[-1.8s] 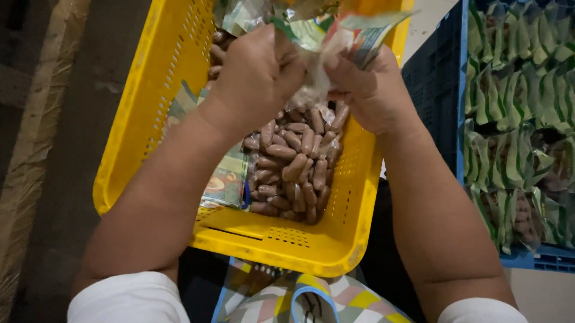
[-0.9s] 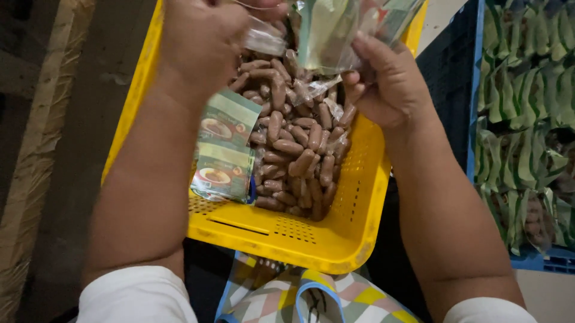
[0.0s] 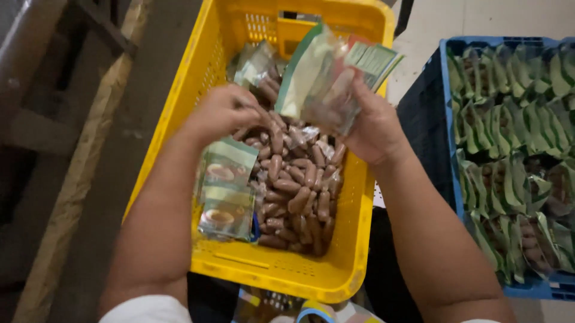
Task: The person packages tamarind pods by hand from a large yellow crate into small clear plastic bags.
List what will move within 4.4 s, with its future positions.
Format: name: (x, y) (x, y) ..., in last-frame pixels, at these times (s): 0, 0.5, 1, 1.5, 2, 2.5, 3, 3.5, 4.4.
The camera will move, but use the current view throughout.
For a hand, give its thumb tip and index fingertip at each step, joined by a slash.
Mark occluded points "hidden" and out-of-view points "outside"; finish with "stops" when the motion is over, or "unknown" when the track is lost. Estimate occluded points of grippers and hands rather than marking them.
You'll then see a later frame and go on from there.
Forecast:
clear and green plastic pouch: (327, 79) (304, 100) (310, 111) (311, 102) (353, 70) (377, 64) (361, 64) (315, 92) (329, 93)
brown tamarind pod: (256, 112) (275, 100) (301, 115) (302, 111) hidden hidden hidden hidden hidden
brown tamarind pod: hidden hidden hidden hidden hidden hidden (280, 105) (261, 84) (315, 90)
left hand: (257, 125)/(254, 112) (274, 110)/(267, 93) (287, 119)/(286, 121) (272, 113)/(281, 102) (281, 107)/(279, 118) (291, 114)/(278, 116) (282, 105)/(278, 95) (258, 83)/(253, 70) (307, 90)/(302, 88)
right hand: (361, 69)/(327, 68) (330, 85)/(307, 86) (322, 95)/(308, 101) (318, 97)/(310, 96) (393, 57)/(357, 52) (423, 57)/(390, 47) (402, 57)/(368, 48) (352, 65)/(317, 77) (339, 80)/(323, 75)

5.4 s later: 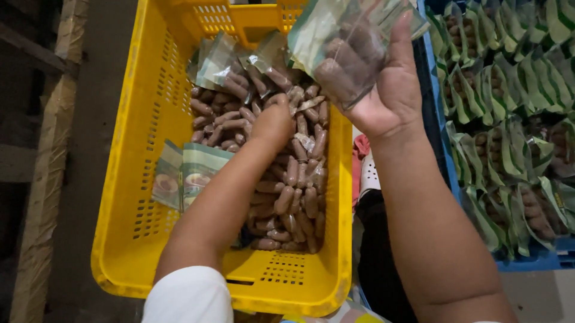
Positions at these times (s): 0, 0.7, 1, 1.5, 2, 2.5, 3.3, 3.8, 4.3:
clear and green plastic pouch: (344, 49) (336, 55) (324, 56) (307, 56) (271, 104) (276, 112) (281, 101) (310, 76) (296, 79)
brown tamarind pod: hidden hidden hidden (234, 85) (242, 100) (264, 87) (284, 85) (322, 48) (318, 55)
left hand: (281, 122)/(279, 108) (242, 144)/(241, 138) (284, 123)/(268, 124) (236, 104)/(244, 104) (227, 113)/(235, 110) (268, 107)/(255, 99) (257, 78)/(225, 92) (266, 119)/(268, 132) (280, 148)/(277, 148)
right hand: (404, 21)/(352, 19) (393, 20)/(343, 18) (382, 20)/(339, 27) (364, 31)/(317, 29) (305, 63)/(274, 88) (284, 91)/(271, 88) (315, 76)/(276, 73) (351, 56)/(308, 51) (338, 58)/(305, 60)

